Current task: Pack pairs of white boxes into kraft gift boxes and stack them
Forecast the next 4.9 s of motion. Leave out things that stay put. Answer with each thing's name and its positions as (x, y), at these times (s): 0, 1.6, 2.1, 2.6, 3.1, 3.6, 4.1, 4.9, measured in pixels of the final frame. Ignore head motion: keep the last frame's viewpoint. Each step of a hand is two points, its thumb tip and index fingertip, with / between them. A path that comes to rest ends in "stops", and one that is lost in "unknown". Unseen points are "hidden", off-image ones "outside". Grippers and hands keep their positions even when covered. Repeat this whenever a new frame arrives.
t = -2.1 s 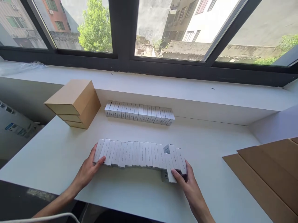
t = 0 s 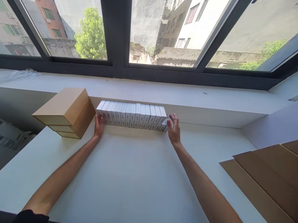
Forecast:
stack of kraft gift boxes: (265, 180) (265, 180) outside (213, 147) (143, 150) (126, 144) (125, 144) (122, 141)
left hand: (103, 117)/(98, 111) (96, 124)/(89, 118) (103, 131)/(94, 120) (118, 157)/(111, 137) (124, 172)/(122, 157) (117, 172)/(113, 156) (117, 171)/(113, 156) (114, 172)/(111, 158)
right hand: (167, 121)/(172, 114) outside outside (218, 166)/(212, 160) (179, 166)/(173, 156) outside unknown

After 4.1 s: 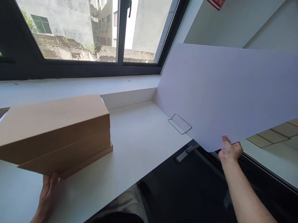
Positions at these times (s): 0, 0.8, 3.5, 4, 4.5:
stack of kraft gift boxes: (58, 139) (57, 139) (86, 122) (119, 102) (119, 102)
kraft gift box with flip lid: hidden (57, 125) (85, 108) (134, 87) (90, 93)
left hand: (56, 169)/(51, 160) (56, 172)/(52, 163) (32, 139)/(54, 127) (110, 90)/(110, 91) (58, 119)/(56, 105)

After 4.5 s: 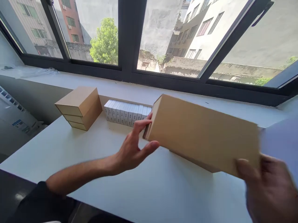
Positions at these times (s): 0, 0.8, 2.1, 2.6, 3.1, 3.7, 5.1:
kraft gift box with flip lid: (203, 133) (130, 167) (130, 163) (130, 163) (125, 161) (127, 162) (130, 163)
small white box: hidden hidden (167, 117) (169, 117) (143, 161) (136, 177) (139, 182)
small white box: hidden hidden hidden hidden hidden (157, 114) (163, 121)
left hand: (158, 140)/(154, 123) (106, 160)/(101, 164) (122, 136)/(122, 138) (122, 136)/(120, 138) (121, 136)/(119, 137) (119, 135)/(117, 136) (120, 133)/(121, 134)

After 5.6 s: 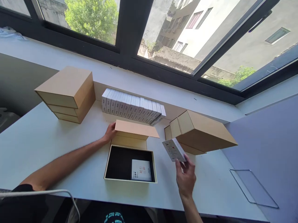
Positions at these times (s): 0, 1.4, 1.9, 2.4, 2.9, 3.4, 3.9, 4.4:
small white box: (174, 150) (146, 166) stops
small white box: hidden (162, 110) (162, 110) (172, 115) (140, 153) (120, 167) (118, 169) (118, 169)
right hand: (177, 160)/(185, 154) (126, 184)/(132, 180) (162, 119)/(170, 112) (170, 122)/(176, 120) (151, 153)/(148, 144) (128, 167)/(128, 169) (142, 147)/(137, 146) (157, 122)/(160, 118)

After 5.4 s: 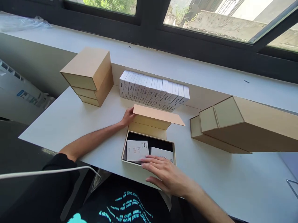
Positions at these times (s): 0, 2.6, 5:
kraft gift box with flip lid: (150, 140) (68, 91) (68, 91)
left hand: (141, 111)/(139, 112) (63, 96)/(64, 96) (146, 160)/(141, 166)
right hand: (148, 175)/(142, 168) (180, 145)/(177, 141) unknown

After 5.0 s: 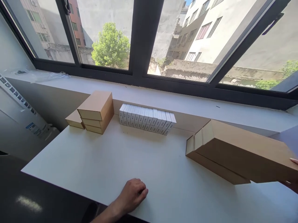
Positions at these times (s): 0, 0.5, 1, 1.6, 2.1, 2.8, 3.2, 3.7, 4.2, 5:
kraft gift box with flip lid: hidden (246, 152) (223, 161) (189, 175) (152, 184) (154, 192) (145, 178) (146, 177) (145, 176) (144, 172)
small white box: hidden hidden hidden hidden hidden (175, 120) (175, 120) (174, 121) (169, 155) (134, 178)
left hand: (145, 188)/(141, 196) (146, 190)/(142, 198) (146, 191)/(141, 200) (134, 180)/(138, 186) (126, 176)/(126, 177) (123, 170)/(128, 167) (132, 152)/(134, 153) (137, 144)/(137, 144) (136, 145)/(135, 145) (135, 144)/(133, 144)

